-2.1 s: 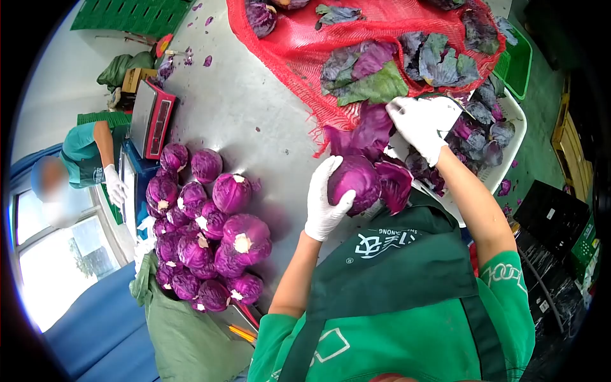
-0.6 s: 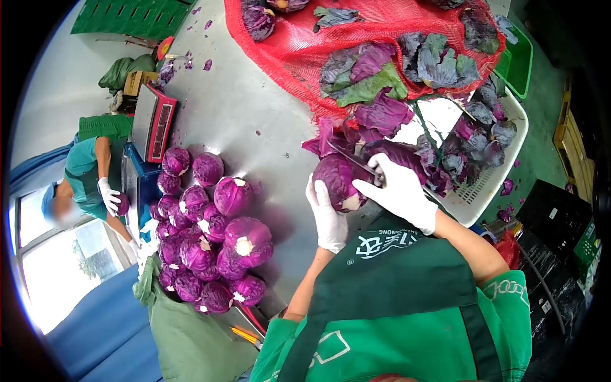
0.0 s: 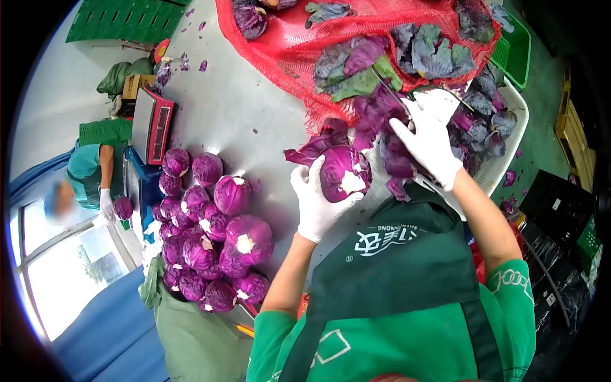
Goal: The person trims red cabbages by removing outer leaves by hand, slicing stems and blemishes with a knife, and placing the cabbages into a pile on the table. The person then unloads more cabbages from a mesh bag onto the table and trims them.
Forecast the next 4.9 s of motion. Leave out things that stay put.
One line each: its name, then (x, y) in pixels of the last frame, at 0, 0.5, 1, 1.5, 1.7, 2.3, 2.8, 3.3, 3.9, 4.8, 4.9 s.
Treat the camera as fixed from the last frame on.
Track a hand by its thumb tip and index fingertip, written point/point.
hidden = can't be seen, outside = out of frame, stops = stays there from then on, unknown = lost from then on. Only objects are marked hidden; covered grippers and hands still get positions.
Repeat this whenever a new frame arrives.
large purple cabbage: (344, 174) (341, 172) (343, 176) (336, 196) (340, 198) (331, 183) (338, 171) (351, 177) (339, 182) stops
curved knife: (393, 95) (354, 152) (345, 152) (345, 174) (342, 168) (346, 158) (341, 170) (364, 104) (356, 165) (368, 162) (346, 156)
left hand: (357, 198)/(318, 156) (358, 190)/(316, 155) (361, 194)/(318, 158) (355, 211)/(311, 185) (353, 207)/(320, 175) (356, 202)/(301, 177) (361, 186)/(313, 154) (374, 194)/(324, 160) (363, 200)/(313, 171) (362, 196)/(314, 167) (365, 194)/(315, 165)
right hand: (398, 120)/(402, 107) (362, 160)/(351, 141) (361, 162)/(365, 154) (340, 190)/(340, 164) (352, 173)/(360, 167) (351, 179)/(351, 157) (362, 180)/(352, 147) (376, 119)/(372, 103) (354, 188)/(354, 156) (364, 177)/(373, 160) (345, 186)/(365, 163)

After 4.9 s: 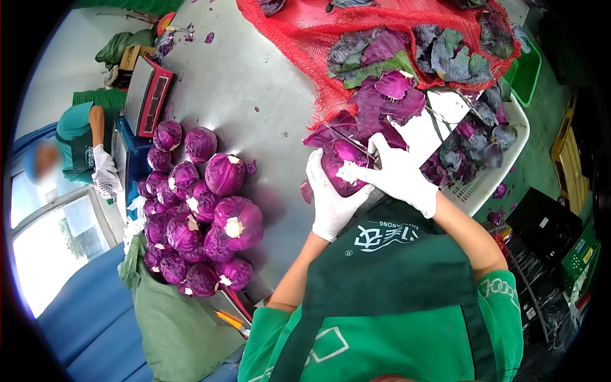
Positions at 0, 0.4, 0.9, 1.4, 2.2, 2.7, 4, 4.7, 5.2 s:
large purple cabbage: (345, 167) (342, 168) (333, 187) (332, 191) (346, 184) (341, 182) (327, 188) (330, 176) (317, 178)
curved knife: (355, 145) (399, 150) (347, 153) hidden hidden hidden (363, 121) (333, 138) (352, 130)
left hand: (369, 187)/(320, 150) (370, 188)/(320, 149) (354, 210)/(307, 172) (352, 213)/(307, 172) (349, 213)/(333, 155) (357, 207)/(317, 157) (317, 215)/(302, 161) (286, 174)/(323, 150) (280, 191)/(312, 143)
right hand: (352, 175)/(373, 155) (404, 158)/(402, 144) (344, 183)/(351, 165) (398, 153)/(399, 147) (353, 151)/(359, 141) (363, 126)/(372, 114) (377, 152)/(380, 147) (350, 184)/(351, 153) (348, 142)/(338, 139)

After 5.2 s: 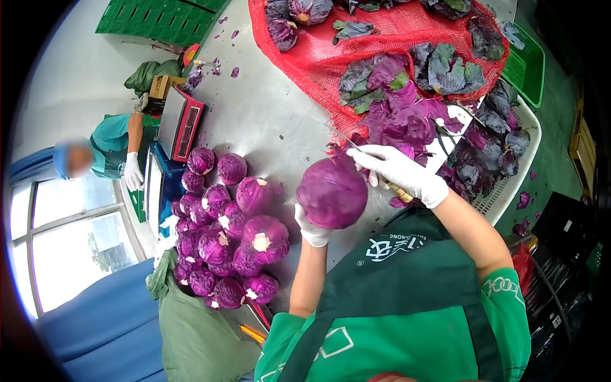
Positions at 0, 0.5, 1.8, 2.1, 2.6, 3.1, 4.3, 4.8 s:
large purple cabbage: (331, 193) (346, 191) (357, 170) (367, 178) (358, 183) (363, 182) (363, 194) (343, 189)
curved knife: (357, 149) (418, 118) (357, 171) (363, 124) (348, 170) (355, 108) (363, 154) (354, 168)
left hand: (299, 203)/(327, 164) (362, 225)/(325, 166) (373, 192)/(335, 155) (377, 205)/(346, 154) (370, 213)/(336, 156) (368, 212)/(344, 154) (367, 220)/(351, 179) (363, 204)/(320, 177)
right hand: (353, 159)/(347, 158) (400, 118)/(403, 106) (374, 182)/(364, 154) (378, 135)/(378, 125) (361, 187)/(347, 153) (365, 119)/(370, 117) (365, 172)/(365, 129) (362, 186)/(364, 162)

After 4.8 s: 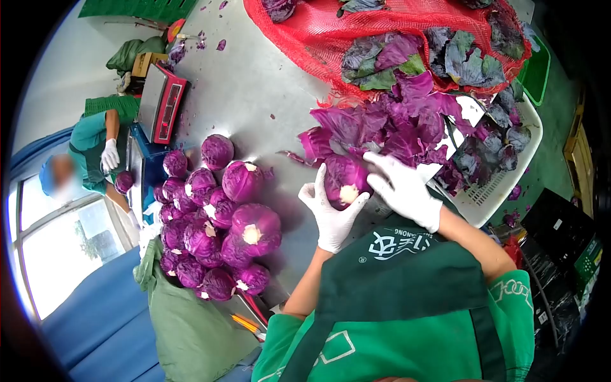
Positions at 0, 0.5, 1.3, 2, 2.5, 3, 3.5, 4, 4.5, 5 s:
large purple cabbage: (345, 180) (348, 172) (346, 194) (352, 188) (351, 185) (357, 188) (356, 200) (353, 197) stops
curved knife: (359, 158) (357, 174) (379, 94) (363, 186) (379, 163) (362, 158) (364, 164) (376, 81) (352, 194) (354, 186)
heap of loose purple leaves: (396, 122) (396, 122) (401, 110) (399, 120) (399, 120) (399, 120) (399, 120) (396, 118) (394, 124) (394, 124)
left hand: (366, 197)/(319, 166) (367, 192)/(322, 155) (360, 212)/(323, 184) (373, 208)/(326, 175) (374, 204)/(324, 173) (376, 206)/(328, 173) (357, 230)/(339, 177) (366, 220)/(336, 173) (343, 194)/(330, 172) (347, 188)/(334, 168)
right hand: (368, 179)/(369, 151) (375, 189)/(371, 153) (387, 110)/(386, 94) (382, 198)/(376, 166) (382, 168)/(380, 146) (371, 192)/(376, 155) (366, 192)/(361, 173) (384, 110)/(383, 91) (369, 213)/(366, 191) (369, 213)/(372, 188)

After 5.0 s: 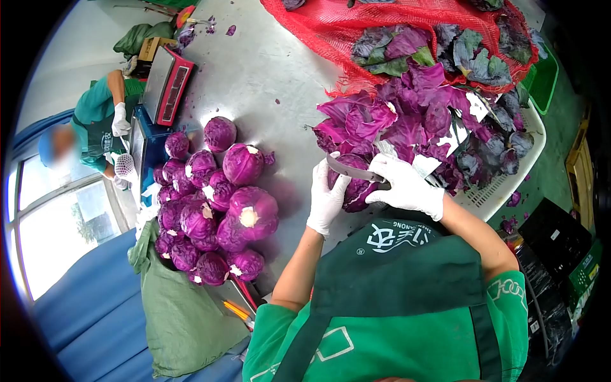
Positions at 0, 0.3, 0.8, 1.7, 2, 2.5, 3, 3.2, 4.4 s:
large purple cabbage: (352, 182) (352, 181) (352, 177) (349, 173) (350, 184) (346, 191) (333, 185) (319, 170) (192, 134)
curved knife: (355, 172) (355, 177) (369, 164) (377, 160) (379, 159) (382, 129) (413, 76) (364, 142) (466, 139)
heap of loose purple leaves: (399, 115) (399, 115) (399, 115) (399, 115) (399, 115) (399, 115) (405, 102) (403, 103) (484, 108)
left hand: (348, 175)/(336, 155) (349, 170)/(338, 153) (337, 157)/(332, 153) (330, 153)/(330, 150) (338, 174)/(335, 157) (356, 207)/(329, 164) (291, 186)/(321, 153) (279, 173)/(299, 148) (254, 32)/outside
right hand: (369, 200)/(373, 176) (368, 197)/(372, 178) (379, 186)/(373, 158) (384, 189)/(388, 179) (371, 168)/(373, 148) (365, 157)/(365, 152) (401, 108)/(408, 77) (362, 153)/(359, 144) (456, 128)/(465, 103)

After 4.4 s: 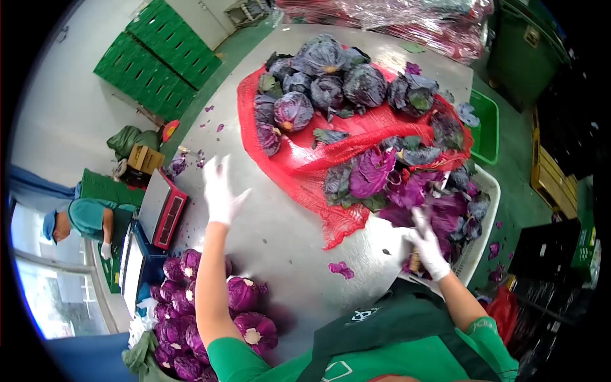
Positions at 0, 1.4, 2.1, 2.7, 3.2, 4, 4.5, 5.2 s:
curved knife: (418, 239) (435, 130) (428, 209) (434, 208) (418, 234) (390, 274) (385, 265) (466, 243)
small dark cabbage: hidden (320, 133) (320, 133) (332, 127) (396, 240) (374, 278) (381, 278) (363, 280)
blue-purple cabbage with yellow stem: (293, 112) (349, 207) (360, 189) stops
heap of loose purple leaves: (430, 205) (448, 233) stops
left hand: (246, 187)/(228, 155) (369, 237)/(369, 217) (340, 146)/(341, 140) (339, 147)/(320, 109) (379, 245)/(371, 223) (380, 294)/(359, 260) (386, 293)/(371, 261) (371, 292)/(347, 265)
right hand: (408, 234)/(412, 211) (430, 133)/(424, 115) (417, 216)/(422, 194) (426, 218)/(427, 200) (387, 260)/(406, 218) (398, 291)/(398, 280) (389, 278)/(390, 269) (466, 231)/(456, 235)

